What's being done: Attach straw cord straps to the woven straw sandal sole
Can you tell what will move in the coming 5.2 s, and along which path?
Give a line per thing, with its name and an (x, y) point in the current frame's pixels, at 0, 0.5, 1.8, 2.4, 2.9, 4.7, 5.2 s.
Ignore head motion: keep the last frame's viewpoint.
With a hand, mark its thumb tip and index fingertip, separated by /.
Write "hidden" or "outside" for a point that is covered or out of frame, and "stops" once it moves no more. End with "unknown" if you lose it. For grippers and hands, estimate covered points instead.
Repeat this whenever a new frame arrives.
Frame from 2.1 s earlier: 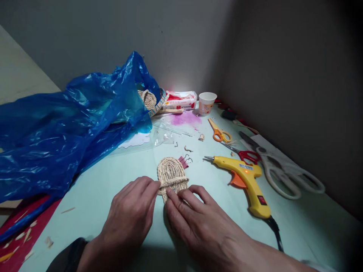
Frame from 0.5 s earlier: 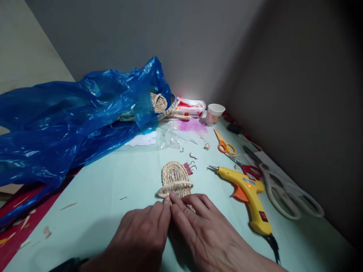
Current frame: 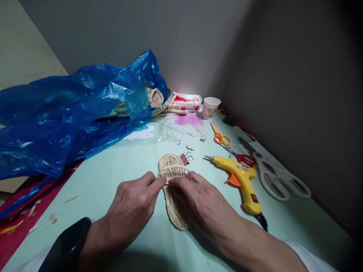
straw cord strap: (172, 171) (179, 185) (177, 170) (165, 157) (172, 159) (175, 166) (176, 166)
left hand: (154, 186)/(165, 184) (173, 187)/(180, 192) (178, 188)/(173, 190) (163, 168)/(160, 172) (168, 172)/(165, 176) (169, 177)/(165, 195) (170, 177)/(167, 194)
right hand: (183, 200)/(173, 197) (188, 188)/(185, 189) (204, 181)/(194, 167) (304, 179)/(291, 176) (233, 181)/(246, 191) unknown

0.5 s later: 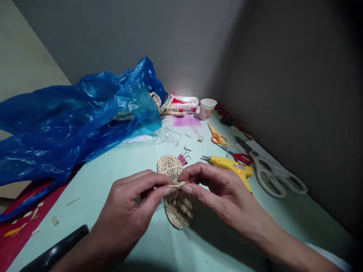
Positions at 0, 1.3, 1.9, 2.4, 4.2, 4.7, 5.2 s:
yellow hot glue gun: (237, 169) (237, 169) (237, 169) (236, 170) hidden hidden (258, 175)
straw cord strap: (175, 184) (173, 169) (162, 158) (168, 159) (172, 166) (172, 166) (170, 162)
left hand: (169, 186)/(176, 190) (173, 186)/(169, 188) (160, 168)/(158, 172) (165, 171)/(162, 176) (166, 176)/(162, 194) (167, 177)/(164, 192) (163, 175)/(162, 184)
right hand: (184, 186)/(181, 187) (198, 178)/(187, 165) (298, 175)/(286, 172) (230, 179)/(243, 189) unknown

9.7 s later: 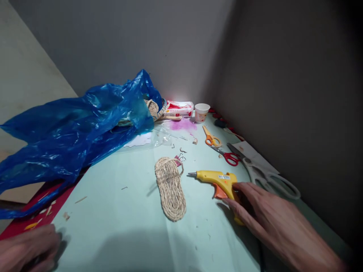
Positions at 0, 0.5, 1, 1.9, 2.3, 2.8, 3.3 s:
yellow hot glue gun: (223, 182) (221, 171) stops
straw cord strap: (169, 161) (169, 161) (168, 166) (167, 170) stops
right hand: (227, 200)/(238, 206) (218, 176)/(218, 177) (184, 169)/(178, 170) (182, 175)/(177, 176) (185, 177)/(177, 177) (181, 181)/(178, 187) unknown

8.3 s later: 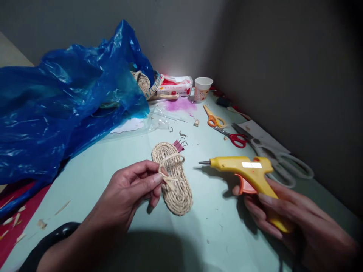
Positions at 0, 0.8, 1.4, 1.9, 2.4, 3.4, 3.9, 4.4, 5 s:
left hand: (166, 175)/(163, 174) (171, 178)/(166, 179) (173, 175)/(166, 180) (175, 177)/(167, 179) (176, 179)/(165, 181) (163, 174)/(161, 178) (154, 168)/(153, 172) (157, 174)/(155, 179) (158, 172)/(158, 177)

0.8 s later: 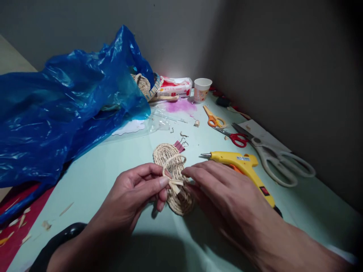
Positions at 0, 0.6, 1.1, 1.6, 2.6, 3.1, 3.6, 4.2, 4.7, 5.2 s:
left hand: (173, 178)/(167, 180) (174, 175)/(168, 180) (177, 177)/(168, 179) (177, 179)/(167, 181) (165, 175)/(163, 178) (156, 169)/(155, 173) (159, 174)/(157, 180) (160, 173)/(160, 177) (159, 173)/(161, 178) (171, 175)/(165, 178)
right hand: (199, 186)/(188, 188) (185, 192)/(175, 200) (178, 188)/(178, 200) (182, 185)/(191, 187) (181, 181)/(176, 189) (179, 190)/(165, 176) (179, 198)/(161, 177) (174, 196)/(160, 178) (191, 194)/(165, 179) (183, 180)/(176, 182)

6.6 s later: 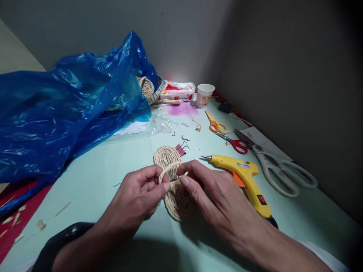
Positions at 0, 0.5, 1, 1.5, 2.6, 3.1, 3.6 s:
yellow hot glue gun: (242, 172) (242, 172) (242, 172) (242, 172) (245, 172) (233, 183) (222, 184)
straw cord strap: (167, 168) (169, 165) (173, 165) (169, 166) (169, 160) (166, 160) (168, 164)
left hand: (175, 182)/(166, 191) (176, 177)/(168, 190) (176, 179)/(167, 196) (171, 174)/(166, 189) (161, 165)/(158, 168) (158, 165)/(154, 171) (162, 172)/(158, 177)
right hand: (182, 176)/(180, 185) (178, 193)/(170, 184) (186, 188)/(177, 190) (180, 196)/(177, 168) (251, 187)/(263, 197) (256, 191)/(249, 187) (224, 210)/(237, 216)

